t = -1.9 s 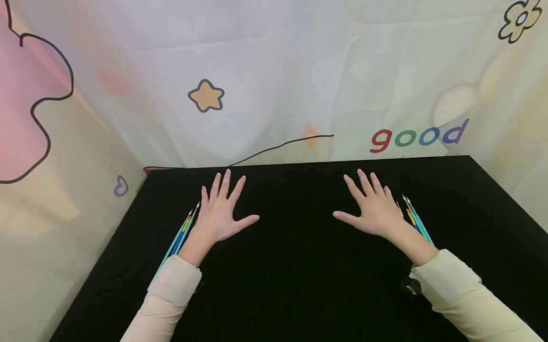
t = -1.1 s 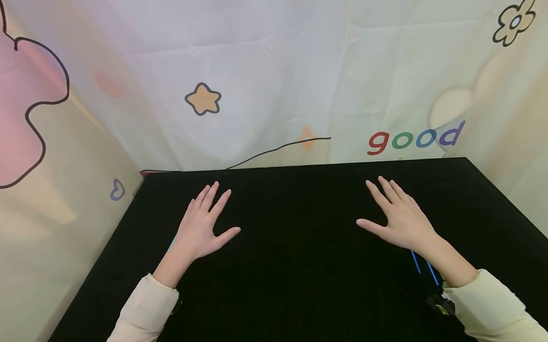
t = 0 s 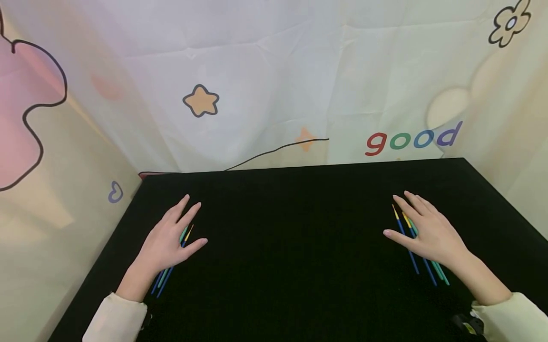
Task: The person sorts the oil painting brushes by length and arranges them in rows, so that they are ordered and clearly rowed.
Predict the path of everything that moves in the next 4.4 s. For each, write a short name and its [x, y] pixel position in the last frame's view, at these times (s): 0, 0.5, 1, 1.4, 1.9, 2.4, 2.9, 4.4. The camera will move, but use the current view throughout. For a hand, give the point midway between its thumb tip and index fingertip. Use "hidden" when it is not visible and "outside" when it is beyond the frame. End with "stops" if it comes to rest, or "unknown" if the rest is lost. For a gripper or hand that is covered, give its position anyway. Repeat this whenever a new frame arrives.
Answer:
left hand: [211, 218] [199, 224] [191, 225] [186, 227] [183, 231] [179, 237] [180, 243] [178, 241]

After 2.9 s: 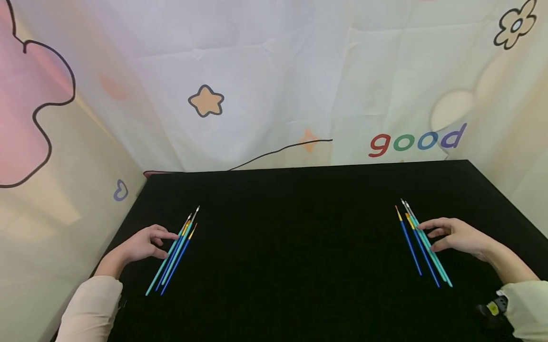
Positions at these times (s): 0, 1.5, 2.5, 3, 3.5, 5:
teal paintbrush with silver ferrule: [169, 255] [167, 252] [167, 253] [165, 252] [162, 250] [174, 232]
left hand: [184, 242] [182, 240] [185, 239] [181, 239] [180, 239] [189, 223]

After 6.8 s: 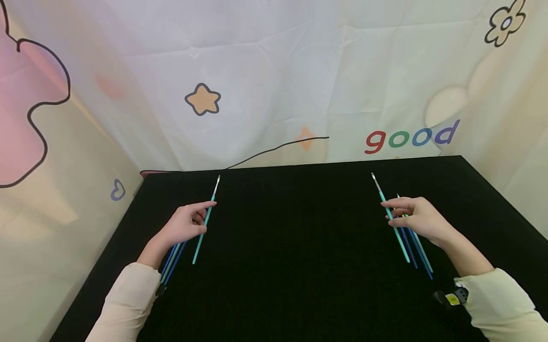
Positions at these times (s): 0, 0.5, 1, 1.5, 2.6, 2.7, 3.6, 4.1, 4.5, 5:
teal paintbrush with silver ferrule: [206, 219] [215, 213] [223, 206] [229, 202] [242, 198] [243, 198] [254, 193] [261, 192] [264, 193] [266, 195]
teal paintbrush with silver ferrule: [391, 218] [379, 212] [368, 207] [360, 201] [354, 195] [355, 193] [352, 193] [351, 192] [348, 192] [343, 192]
left hand: [219, 213] [227, 206] [234, 198] [239, 195] [250, 191] [252, 191] [260, 186] [267, 186] [269, 188] [271, 189]
right hand: [381, 210] [370, 205] [361, 201] [354, 194] [348, 188] [348, 187] [345, 187] [345, 186] [341, 187] [337, 186]

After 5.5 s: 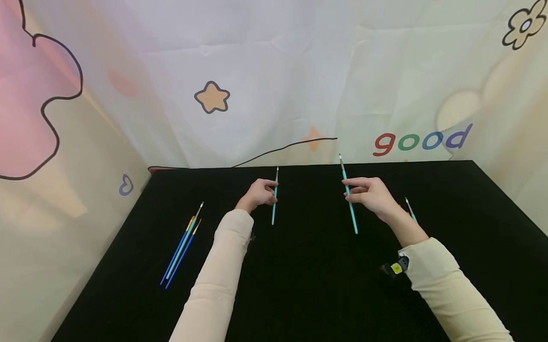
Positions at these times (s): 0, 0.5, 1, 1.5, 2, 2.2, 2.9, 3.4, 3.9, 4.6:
teal paintbrush with silver ferrule: [348, 194] [338, 193] [325, 193] [314, 194] [308, 193] [307, 193] [304, 194] [299, 195] [295, 194] [288, 195]
right hand: [343, 188] [333, 187] [322, 186] [311, 188] [307, 187] [305, 187] [302, 187] [298, 187] [294, 187] [288, 189]

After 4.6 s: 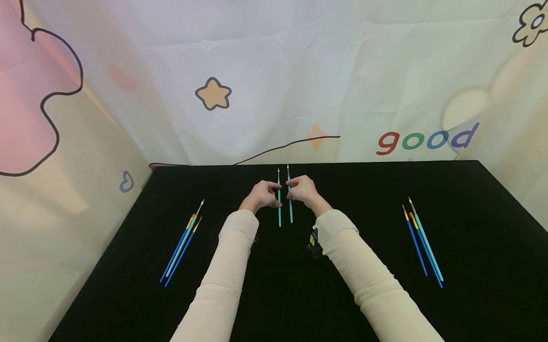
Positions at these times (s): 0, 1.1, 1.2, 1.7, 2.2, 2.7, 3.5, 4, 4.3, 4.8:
left hand: [284, 194] [283, 193] [284, 193] [283, 194] [280, 185] [283, 185] [278, 189] [274, 195] [271, 199] [268, 208]
right hand: [289, 188] [288, 189] [288, 188] [290, 188] [301, 185] [308, 186] [315, 187] [319, 191] [323, 194] [333, 201]

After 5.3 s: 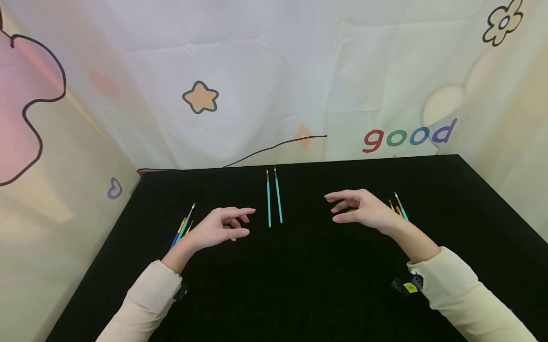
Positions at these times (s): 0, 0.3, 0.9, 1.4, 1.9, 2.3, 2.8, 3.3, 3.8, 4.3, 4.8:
left hand: [256, 218] [255, 221] [247, 226] [238, 228] [229, 230] [219, 233] [209, 234] [200, 230] [191, 229] stops
right hand: [328, 205] [331, 208] [343, 213] [356, 217] [368, 218] [376, 217] [389, 214] [399, 213] [405, 212] [407, 211] [409, 212]

